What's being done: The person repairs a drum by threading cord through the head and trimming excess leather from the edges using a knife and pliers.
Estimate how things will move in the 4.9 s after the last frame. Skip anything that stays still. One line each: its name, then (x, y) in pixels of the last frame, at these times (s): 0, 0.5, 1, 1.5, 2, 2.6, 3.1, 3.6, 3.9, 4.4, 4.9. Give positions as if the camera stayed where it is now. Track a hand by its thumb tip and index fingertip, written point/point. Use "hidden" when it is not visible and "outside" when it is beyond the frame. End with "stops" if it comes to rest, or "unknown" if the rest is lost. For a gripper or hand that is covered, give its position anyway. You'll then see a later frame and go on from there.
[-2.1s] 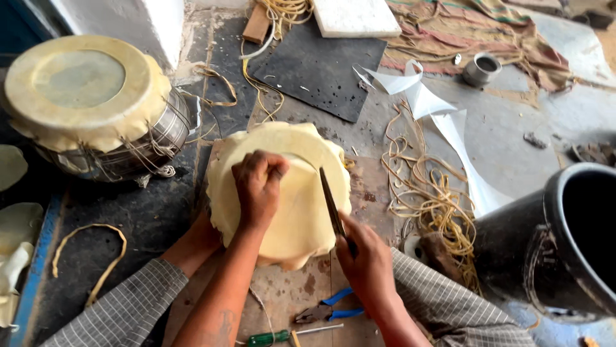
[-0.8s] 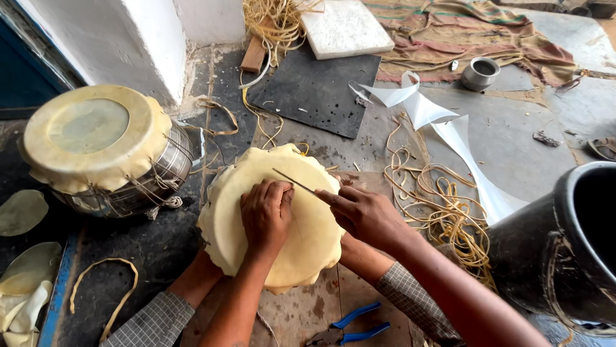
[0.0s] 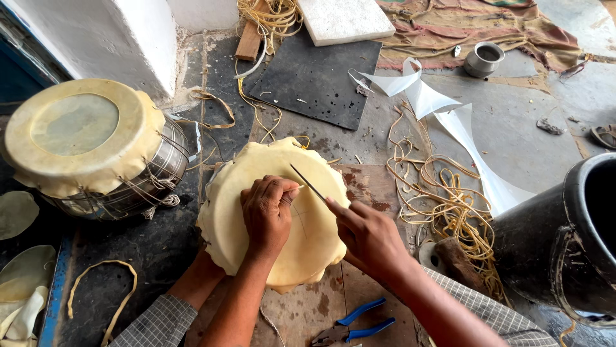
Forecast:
small metal drum with pale hide head: (273, 212) (273, 212) (283, 184) (281, 224) (279, 214) (279, 214) (279, 214) (279, 214) (279, 214) (279, 214) (281, 178)
long dark scissor-like cutting blade: (322, 198) (330, 230) (337, 157) (349, 197) (315, 191) (330, 192) (335, 205) (340, 225) (333, 219) (330, 259) (338, 153)
round pale leather piece: (292, 214) (294, 211) (290, 177) (294, 224) (296, 227) (296, 216) (295, 212) (297, 220) (298, 219) (294, 220) (293, 157)
left hand: (296, 188)/(293, 187) (294, 188)/(290, 188) (274, 151)/(270, 151) (297, 192)/(275, 177) (290, 194)/(285, 193) (292, 190)/(288, 191) (293, 190)/(286, 193) (292, 193)/(285, 195) (290, 191)/(282, 194) (286, 187)/(277, 190) (281, 153)/(273, 143)
right hand: (342, 225)/(329, 202) (339, 251)/(337, 227) (339, 161)/(342, 145) (353, 213)/(354, 190) (345, 207)/(322, 187) (359, 213)/(337, 191) (355, 227)/(339, 203) (350, 249)/(345, 224) (341, 242)/(339, 221) (329, 270)/(334, 251) (335, 168)/(342, 156)

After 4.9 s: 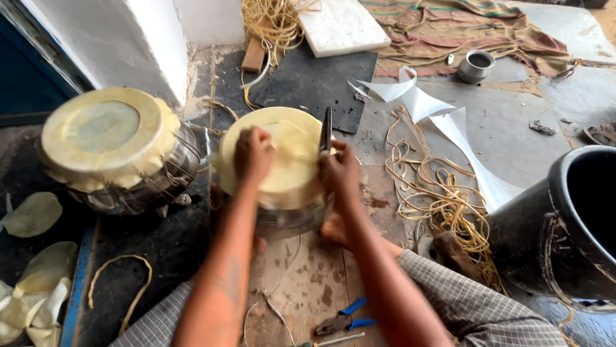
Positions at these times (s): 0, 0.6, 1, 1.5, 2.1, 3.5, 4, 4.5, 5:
small metal drum with pale hide head: (275, 169) (279, 199) (278, 193) (276, 184) (276, 184) (276, 184) (276, 184) (264, 160) (271, 193)
long dark scissor-like cutting blade: (325, 145) (347, 197) (335, 182) (313, 171) (324, 184) (325, 203) (323, 224) (314, 157) (334, 169)
round pale leather piece: (285, 149) (286, 193) (297, 197) (295, 194) (294, 194) (292, 194) (292, 195) (270, 148) (265, 188)
left hand: (274, 147)/(267, 137) (275, 195)/(270, 179) (300, 173)/(297, 166) (296, 174)/(296, 167) (299, 173)/(297, 170) (296, 172)/(292, 170) (296, 170)/(290, 168) (274, 146)/(259, 130) (244, 180)/(252, 172)
right hand: (323, 158)/(329, 147) (349, 204)/(347, 187) (341, 197)/(340, 177) (335, 188)/(321, 170) (337, 208)/(329, 186) (327, 219)/(330, 199) (319, 232)/(326, 213) (312, 159)/(320, 154) (333, 174)/(335, 160)

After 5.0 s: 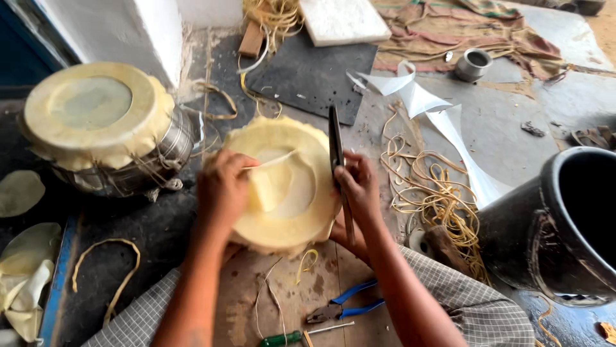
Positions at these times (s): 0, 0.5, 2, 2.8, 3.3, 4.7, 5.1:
long dark scissor-like cutting blade: (339, 166) (341, 180) (325, 174) (325, 184) (324, 207) (332, 167) (326, 161)
round pale leather piece: (268, 181) (275, 174) (254, 171) (261, 166) (259, 166) (246, 177) (247, 173)
left hand: (247, 172)/(256, 164) (296, 169)/(293, 151) (293, 160)/(291, 159) (292, 157)/(287, 155) (290, 154)/(285, 153) (299, 153)/(299, 146) (300, 151)/(298, 146)
right hand: (338, 171)/(341, 156) (340, 183)/(343, 167) (339, 193)/(328, 174) (328, 201)/(329, 182) (320, 214)/(328, 197) (334, 174)/(335, 156) (331, 170)/(322, 154)

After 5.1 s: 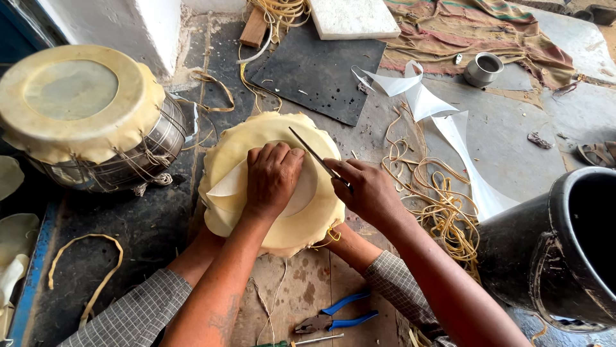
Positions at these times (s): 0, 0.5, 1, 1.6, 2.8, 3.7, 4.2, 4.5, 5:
long dark scissor-like cutting blade: (329, 171) (328, 170) (322, 172) (324, 197) (381, 219) (373, 223) (393, 235) (387, 231) (377, 226)
round pale leather piece: (241, 179) (239, 180) (238, 178) (234, 182) outside outside (10, 223) outside outside
left hand: (301, 158)/(300, 152) (300, 157)/(299, 151) (299, 153)/(299, 149) (283, 145)/(281, 139) outside outside (24, 229)/(17, 215) outside outside
right hand: (334, 181)/(326, 162) (334, 182)/(326, 163) (326, 185)/(325, 166) (322, 199)/(327, 179) (383, 228)/(385, 216) (378, 234)/(377, 219) (386, 236)/(387, 223) (383, 235)/(391, 229) (372, 235)/(373, 219)

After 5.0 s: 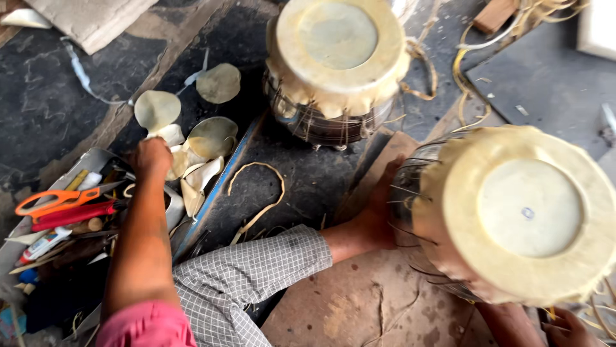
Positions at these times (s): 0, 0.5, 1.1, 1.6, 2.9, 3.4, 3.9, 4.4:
small metal drum with pale hide head: (515, 214) (515, 214) (530, 218) (513, 193) (519, 210) (523, 206) (530, 209) (528, 200)
long dark scissor-like cutting blade: (533, 299) (521, 285) (559, 308) (560, 317) stops
green-handled screwdriver: outside outside outside outside outside outside (464, 306) (480, 302)
left hand: (166, 145)/(165, 143) (319, 199)/(320, 189) (508, 290)/(525, 236) (469, 263)/(499, 247) (479, 266)/(525, 254) (488, 262)/(502, 255) (498, 264)/(526, 231) (508, 259)/(525, 212)
right hand: (534, 310)/(543, 292) (538, 311)/(540, 297) (611, 334)/(615, 320) outside outside outside (463, 321)/(471, 302) (479, 313)/(492, 288)

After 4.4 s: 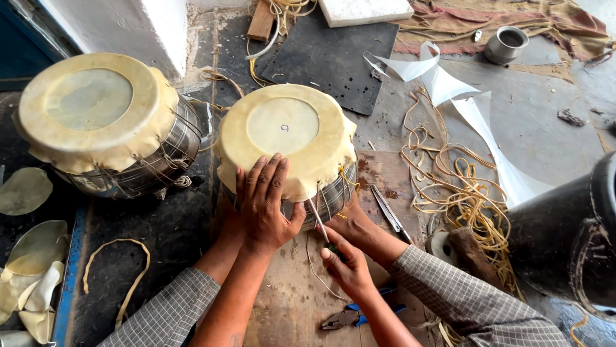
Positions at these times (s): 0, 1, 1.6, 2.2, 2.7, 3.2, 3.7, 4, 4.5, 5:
small metal drum with pale hide head: (286, 149) (285, 152) (279, 157) (291, 157) (295, 175) (303, 175) (310, 172) (313, 168) (313, 162) (308, 149)
left hand: (299, 200)/(284, 159) (294, 216)/(280, 175) (248, 161)/(219, 138) (293, 175)/(281, 159) (319, 198)/(292, 192) (248, 147)/(237, 129) (251, 148)/(246, 130) (262, 132)/(256, 117) (232, 124)/(249, 115) (231, 119)/(241, 109)
right hand: (321, 251)/(324, 226) (330, 329)/(320, 318) (477, 165)/(507, 143) (317, 201)/(331, 154) (347, 66)/(341, 80) (279, 192)/(296, 198) (279, 160)/(287, 156) (353, 174)/(344, 174) (273, 197)/(270, 151) (287, 208)/(272, 187)

